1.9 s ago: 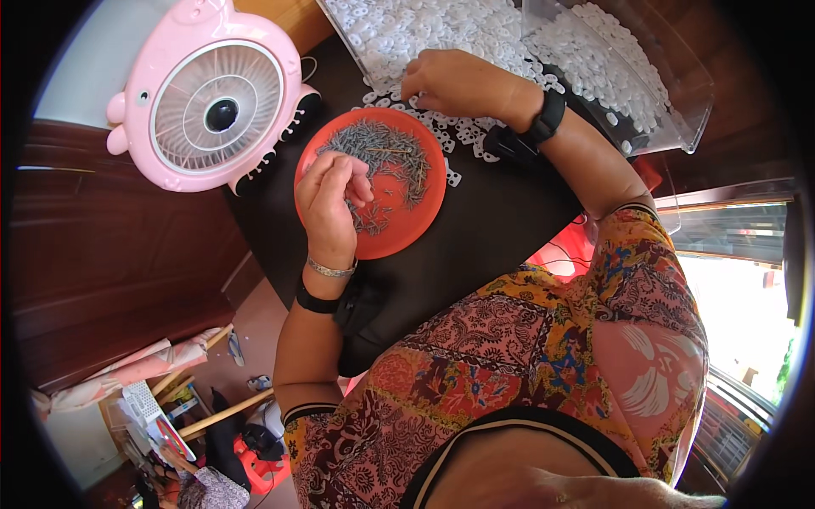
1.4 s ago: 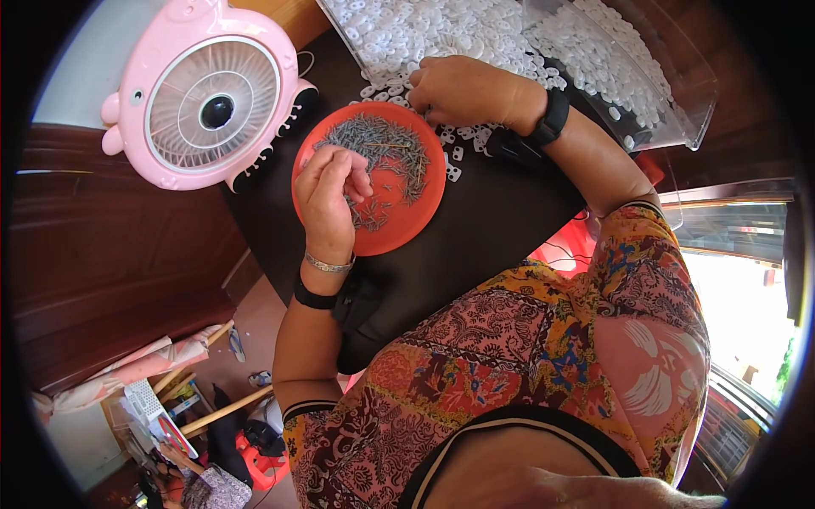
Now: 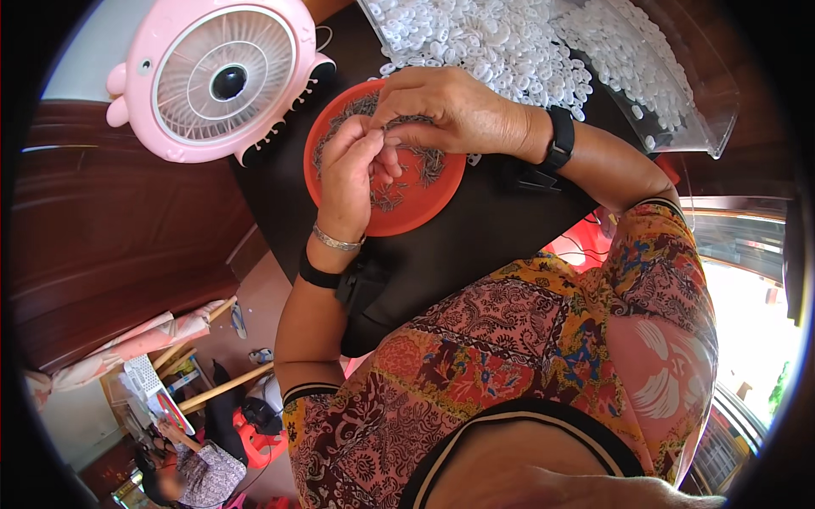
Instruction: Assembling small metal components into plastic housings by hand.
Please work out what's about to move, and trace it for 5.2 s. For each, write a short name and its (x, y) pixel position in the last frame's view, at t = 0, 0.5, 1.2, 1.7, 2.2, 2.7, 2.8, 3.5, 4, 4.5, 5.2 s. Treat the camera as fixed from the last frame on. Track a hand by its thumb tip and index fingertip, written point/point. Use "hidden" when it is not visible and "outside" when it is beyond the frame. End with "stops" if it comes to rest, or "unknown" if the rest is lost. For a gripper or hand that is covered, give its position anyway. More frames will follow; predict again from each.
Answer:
white plastic housing half: (385, 129) (376, 125) (373, 126) (354, 118) stops
left hand: (375, 128)/(389, 137) (373, 128)/(392, 143) (367, 125)/(380, 141) (348, 117)/(364, 134) (346, 117)/(364, 124) (356, 121)/(367, 130) (352, 121)/(365, 130) stops
right hand: (399, 138)/(382, 122) (400, 135)/(382, 118) (403, 136)/(395, 120) (413, 143)/(417, 136) (416, 150)/(416, 140) (414, 148)/(415, 138) (412, 148)/(413, 135) (411, 171)/(409, 162) (412, 170)/(405, 156) (416, 184)/(410, 174) (401, 147)/(399, 140)

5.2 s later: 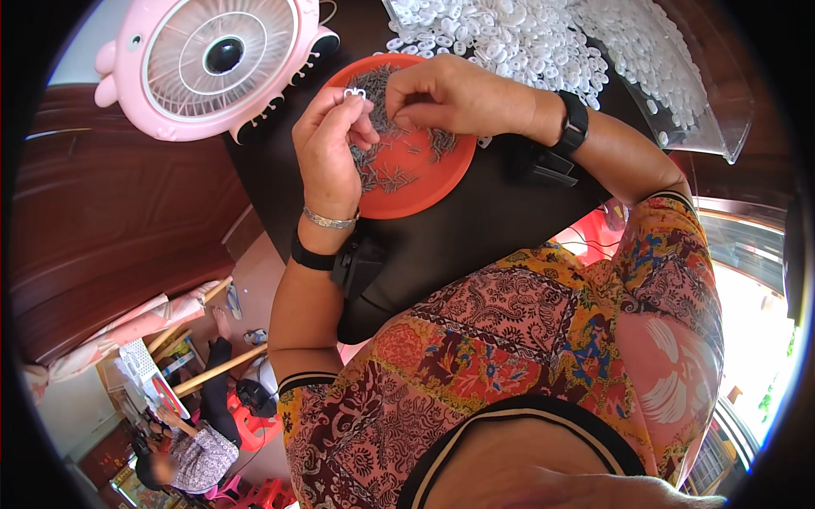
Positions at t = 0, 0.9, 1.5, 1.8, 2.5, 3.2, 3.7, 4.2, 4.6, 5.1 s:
white plastic housing half: (355, 94) (366, 102) (348, 92) (349, 91) (376, 103) (379, 105) (382, 106) stops
small metal pin: (391, 122) (393, 98) hidden hidden (388, 76) (382, 98) (389, 90) (387, 98) stops
left hand: (353, 97)/(366, 105) (363, 104)/(375, 116) (344, 94)/(359, 106) (346, 94)/(361, 104) (368, 105)/(387, 111) (368, 111)/(391, 113) (378, 111)/(390, 125) (383, 112)/(394, 121) stops
right hand: (408, 126)/(406, 118) (406, 104)/(396, 97) (422, 157)/(420, 147) (418, 147)/(417, 136) (400, 76)/(384, 75) (393, 103)/(389, 98) (392, 80)/(406, 90) (390, 88)/(398, 97) stops

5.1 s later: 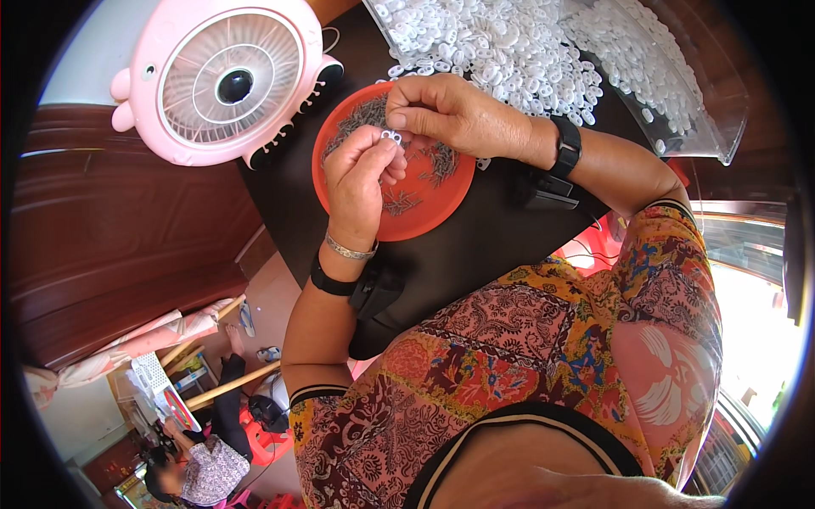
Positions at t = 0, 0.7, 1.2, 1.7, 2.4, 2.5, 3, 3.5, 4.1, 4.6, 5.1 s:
right hand: (391, 120)/(398, 129) (394, 128)/(398, 130) (427, 57)/(427, 54) (447, 79)/(442, 73) (404, 136)/(395, 129) (404, 136)/(395, 129) (402, 107)/(390, 105) (399, 111)/(389, 109) (400, 110)/(389, 109) (400, 125)/(389, 121) (398, 149)/(385, 127)

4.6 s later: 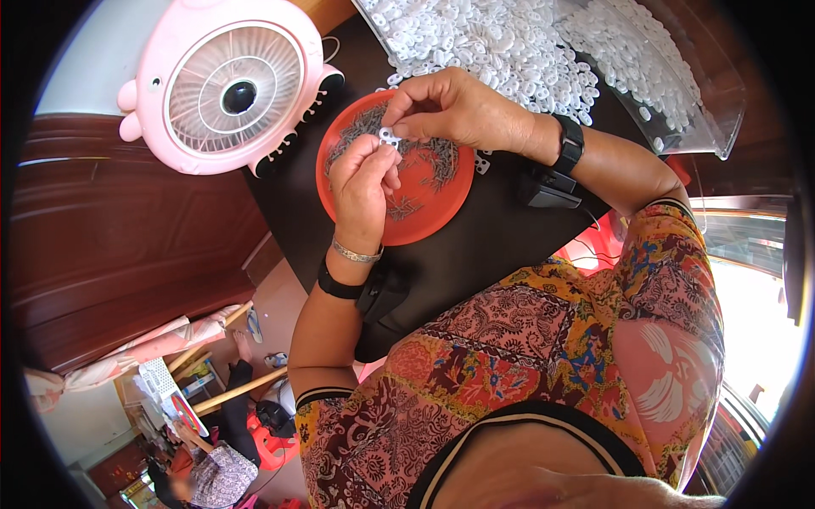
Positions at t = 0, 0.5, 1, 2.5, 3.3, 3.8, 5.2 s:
white plastic housing half: (391, 143) (384, 137) (375, 131) (329, 152) (336, 156) (341, 169) (320, 166)
white plastic housing cover: (386, 134) (384, 131) (375, 123) (326, 146) (331, 150) (340, 166) (328, 140)
left hand: (387, 146)/(396, 158) (381, 143)/(394, 151) (372, 138)/(388, 147) (326, 159)/(345, 161) (319, 161)/(357, 151) (331, 165)/(350, 177) (317, 168)/(332, 169)
right hand: (399, 133)/(390, 128) (399, 156)/(385, 135) (392, 147)/(371, 128) (346, 162)/(325, 148) (342, 144)/(334, 141) (358, 163)/(340, 162) (335, 136)/(325, 136)

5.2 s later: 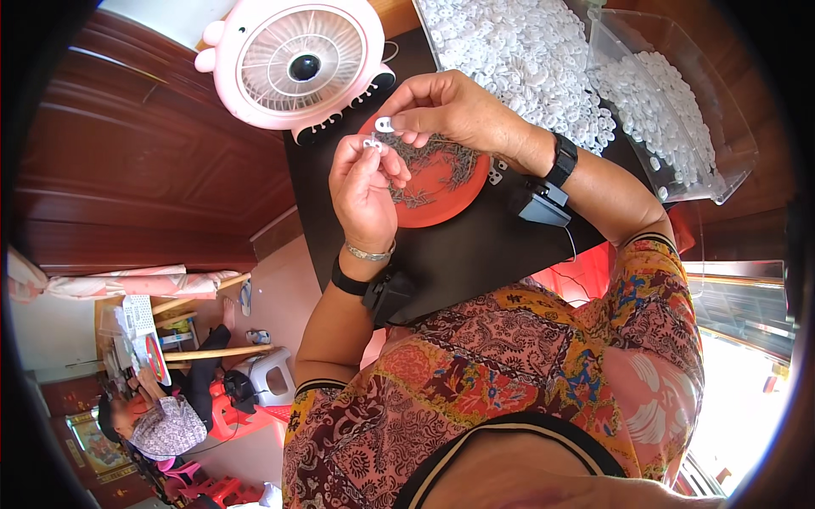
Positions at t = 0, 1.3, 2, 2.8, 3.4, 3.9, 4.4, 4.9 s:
white plastic housing half: (372, 145) (385, 144) (392, 150) (394, 151) (391, 151) (383, 140) hidden hidden
white plastic housing cover: (385, 125) (382, 137) (387, 140) (394, 146) (391, 150) (384, 138) hidden hidden
left hand: (369, 146)/(381, 151) (382, 148)/(391, 156) (375, 144)/(397, 152) (374, 143)/(393, 151) (375, 145)/(390, 161) (367, 143)/(383, 165) (378, 142)/(396, 152) (385, 144)/(398, 155)
right hand: (392, 123)/(382, 122) (394, 137)/(386, 130) (396, 140)/(388, 137) (402, 166)/(386, 143) (397, 168)/(386, 149) (396, 147)/(398, 132) outside (492, 110)/(483, 103)

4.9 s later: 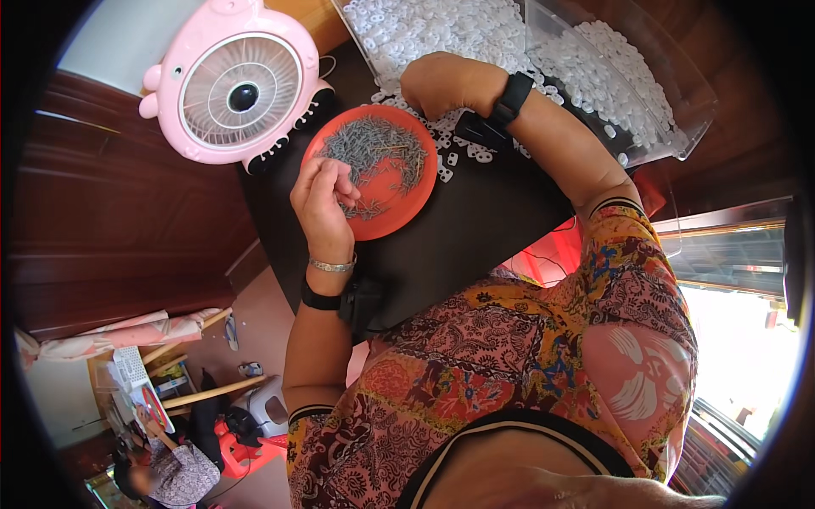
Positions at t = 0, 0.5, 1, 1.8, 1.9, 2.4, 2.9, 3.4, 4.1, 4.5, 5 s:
white plastic housing half: hidden hidden hidden (353, 163) (352, 162) (342, 152) (341, 156) (337, 154) (336, 154) (345, 158) (346, 157)
left hand: (329, 162)/(344, 171) (323, 159)/(341, 167) (325, 158)/(342, 166) (340, 159)/(363, 159) (340, 159)/(361, 162) (339, 157)/(347, 163) (339, 157)/(350, 166) (334, 156)/(346, 163) (334, 156)/(345, 162) (340, 157)/(350, 173) (343, 159)/(355, 167)
right hand: (436, 108)/(427, 103) (436, 101)/(432, 95) (444, 106)/(437, 101) (357, 158)/(346, 155) (357, 156)/(345, 154) (354, 153)/(356, 148) (392, 160)/(390, 157) (393, 162)/(396, 159) (392, 157)/(389, 147) (359, 137)/(369, 134) (353, 147)/(355, 148)

